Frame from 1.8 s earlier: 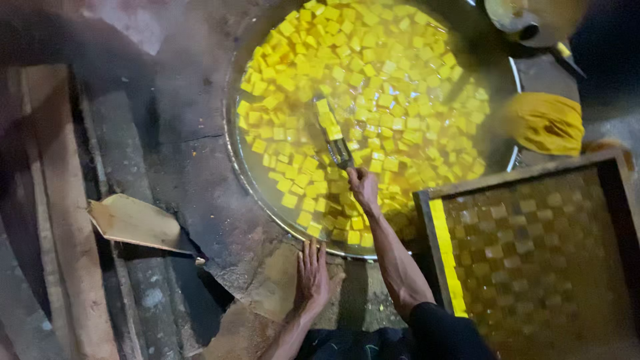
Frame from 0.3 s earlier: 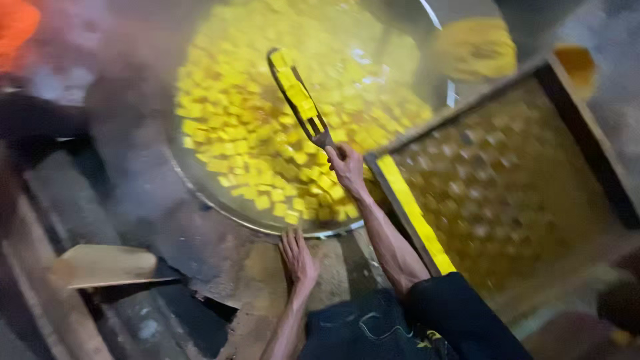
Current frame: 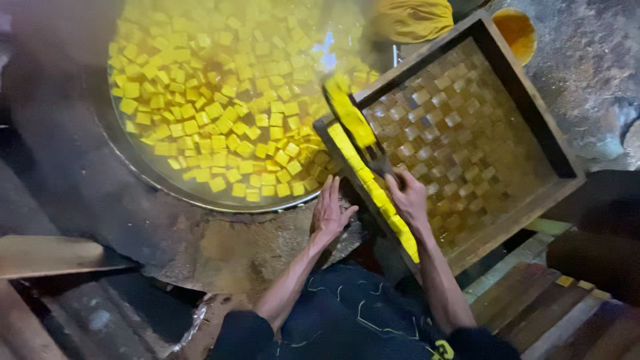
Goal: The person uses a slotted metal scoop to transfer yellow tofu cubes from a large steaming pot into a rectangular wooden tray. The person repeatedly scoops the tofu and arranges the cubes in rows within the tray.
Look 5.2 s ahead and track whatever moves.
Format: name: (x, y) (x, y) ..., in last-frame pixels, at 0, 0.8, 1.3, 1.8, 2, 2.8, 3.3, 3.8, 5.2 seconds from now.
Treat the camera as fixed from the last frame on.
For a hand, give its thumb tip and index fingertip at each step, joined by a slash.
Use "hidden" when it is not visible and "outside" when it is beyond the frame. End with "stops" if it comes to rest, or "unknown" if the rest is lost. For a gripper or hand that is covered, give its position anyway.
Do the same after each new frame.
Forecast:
slotted metal scoop: (358, 130) (379, 166) (278, 149) (276, 137) (284, 123) (263, 139) (270, 138) (263, 136) (413, 204)
scoopful of yellow tofu cubes: (349, 112) (355, 147) stops
scoopful of yellow tofu cubes: hidden hidden hidden hidden hidden (269, 137) (278, 139) (258, 123) (389, 193)
left hand: (355, 208)/(335, 177) (364, 205)/(340, 170) (274, 218)/(238, 203) (261, 227)/(224, 213) (261, 227)/(225, 211) (258, 226)/(223, 209) (265, 228)/(228, 210) (262, 225)/(227, 208) (358, 202)/(341, 172)
right hand: (388, 178)/(391, 173) (393, 203)/(401, 198) (307, 175)/(313, 183) (281, 158)/(289, 161) (289, 146)/(300, 149) (286, 169)/(294, 166) (288, 161)/(303, 161) (276, 149)/(286, 150) (428, 251)/(438, 244)

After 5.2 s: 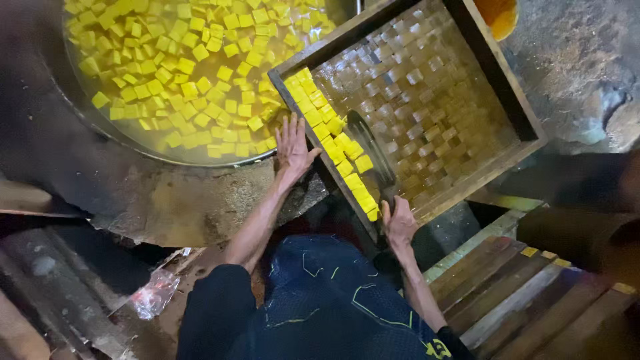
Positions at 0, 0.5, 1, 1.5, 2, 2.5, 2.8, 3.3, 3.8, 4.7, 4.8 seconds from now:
slotted metal scoop: (373, 156) (378, 163) (270, 99) (229, 90) (189, 43) (240, 91) (227, 68) (229, 86) (213, 84) (187, 47) (229, 62)
scoopful of yellow tofu cubes: hidden hidden hidden hidden (195, 32) (255, 94) (235, 62) (234, 82) (220, 83) (193, 41) (233, 56)
left hand: (319, 154)/(302, 120) (329, 133)/(337, 120) (205, 150)/(164, 138) (198, 181)/(151, 170) (201, 180)/(157, 161) (213, 185)/(185, 161) (216, 151)/(198, 137) (213, 145)/(196, 137) (214, 143)/(196, 137) (229, 153)/(209, 134) (229, 150)/(208, 136)
right hand: (385, 203)/(395, 197) (387, 211)/(395, 205) (304, 154)/(306, 149) (244, 112)/(257, 117) (220, 86)/(229, 88) (257, 120)/(269, 123) (240, 92)/(250, 101) (243, 102)/(256, 103) (239, 102)/(253, 103) (236, 98)/(241, 99) (278, 118)/(285, 116)

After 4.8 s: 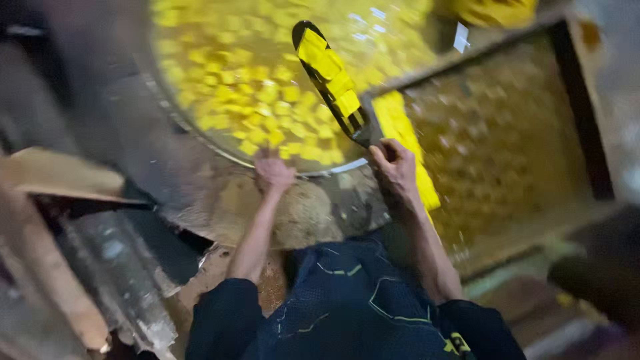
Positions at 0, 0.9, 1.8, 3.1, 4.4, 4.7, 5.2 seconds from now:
slotted metal scoop: (334, 85) (477, 247) (364, 129) (280, 52) (304, 20) (402, 101) (439, 138)
scoopful of yellow tofu cubes: (328, 72) (447, 238) (447, 238) hidden hidden hidden hidden
scoopful of yellow tofu cubes: hidden hidden hidden (281, 38) (307, 12) (399, 89) (405, 122)
left hand: (303, 164)/(284, 147) (435, 206)/(445, 192) (308, 167)/(291, 149) (299, 171)/(282, 155) (300, 167)/(282, 153) (333, 158)/(318, 140) (388, 159)/(378, 138)
right hand: (374, 151)/(379, 148) (489, 302)/(501, 302) (388, 187)/(386, 185) (292, 79)/(301, 85) (324, 84)/(326, 85) (420, 161)/(419, 158) (439, 181)/(451, 178)

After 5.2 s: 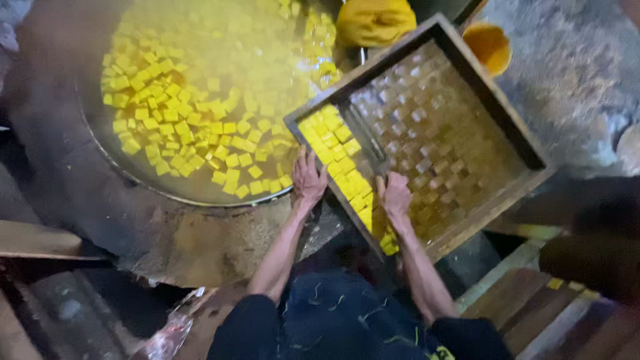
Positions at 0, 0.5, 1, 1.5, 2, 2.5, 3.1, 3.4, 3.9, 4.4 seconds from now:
slotted metal scoop: (367, 138) (387, 134) (275, 130) (239, 125) (205, 83) (236, 146) (208, 125) (206, 104) (375, 168) (389, 181)
scoopful of yellow tofu cubes: hidden hidden hidden hidden (211, 71) (249, 144) (214, 118) (212, 96) (372, 156) (366, 177)
left hand: (326, 166)/(312, 150) (353, 151)/(348, 130) (244, 186)/(232, 179) (229, 200)/(211, 190) (231, 198)/(214, 188) (232, 198)/(214, 189) (233, 198)/(214, 187) (231, 196)/(208, 183) (304, 173)/(295, 157) (340, 163)/(343, 147)
right hand: (378, 176)/(388, 171) (391, 182)/(401, 177) (307, 179)/(308, 180) (250, 143)/(262, 147) (228, 119)/(235, 121) (261, 166)/(272, 168) (223, 146)/(232, 149) (231, 141)/(237, 144) (395, 214)/(403, 211) (407, 226)/(417, 223)

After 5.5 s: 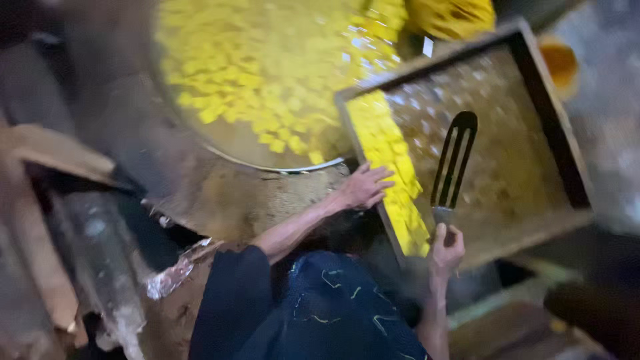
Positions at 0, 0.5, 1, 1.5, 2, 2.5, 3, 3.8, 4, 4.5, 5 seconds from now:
slotted metal scoop: (453, 165) (294, 123) (273, 61) (279, 118) (242, 70) (415, 171) (453, 226) (484, 259) (448, 187) (290, 135) (281, 82)
scoopful of yellow tofu cubes: hidden hidden (280, 50) (290, 123) (247, 73) (408, 164) (424, 227) stops
left hand: (381, 195)/(387, 183) (261, 158)/(242, 141) (257, 157)/(242, 144) (261, 157)/(247, 144) (266, 157)/(251, 145) (333, 163)/(327, 146) (392, 186)/(390, 169) (402, 167)/(404, 158) (375, 166)/(378, 153) (264, 169)/(251, 156) (262, 165)/(249, 153)
right hand: (442, 225)/(443, 226) (314, 148)/(325, 154) (278, 102)/(283, 107) (300, 141)/(312, 141) (274, 109)/(280, 110) (438, 226)/(444, 223) (466, 275)/(477, 275) (496, 312)/(511, 318) (447, 249)/(448, 249) (309, 161)/(319, 168) (287, 115)/(293, 120)

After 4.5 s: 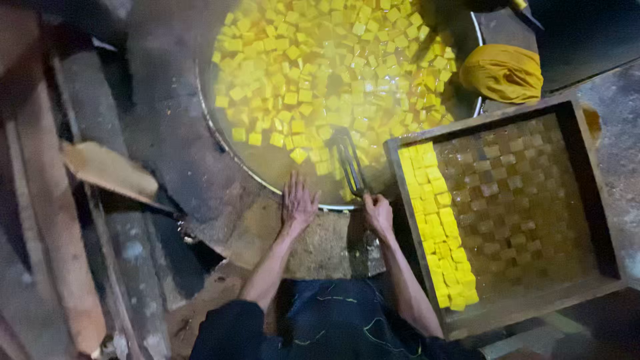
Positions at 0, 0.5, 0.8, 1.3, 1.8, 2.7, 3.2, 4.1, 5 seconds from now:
slotted metal scoop: (349, 165) (345, 110) (355, 119) (332, 139) (322, 100) (388, 86) (471, 184) (482, 219) (501, 200)
scoopful of yellow tofu cubes: hidden (349, 92) (359, 105) (335, 143) (323, 103) (377, 77) (458, 169) (436, 167) (436, 167)
left hand: (319, 196)/(308, 180) (321, 193)/(308, 178) (323, 195)/(310, 180) (323, 195)/(310, 179) (321, 193)/(308, 176) (318, 193)/(310, 190) (386, 201)/(385, 186) (440, 185)/(453, 171) (341, 172)/(336, 160)
right hand: (366, 195)/(371, 202) (347, 144)/(350, 148) (358, 168)/(361, 171) (343, 166)/(347, 175) (331, 129)/(339, 135) (400, 148)/(399, 151) (477, 231)/(482, 233) (478, 266)/(487, 271) (492, 248)/(499, 251)

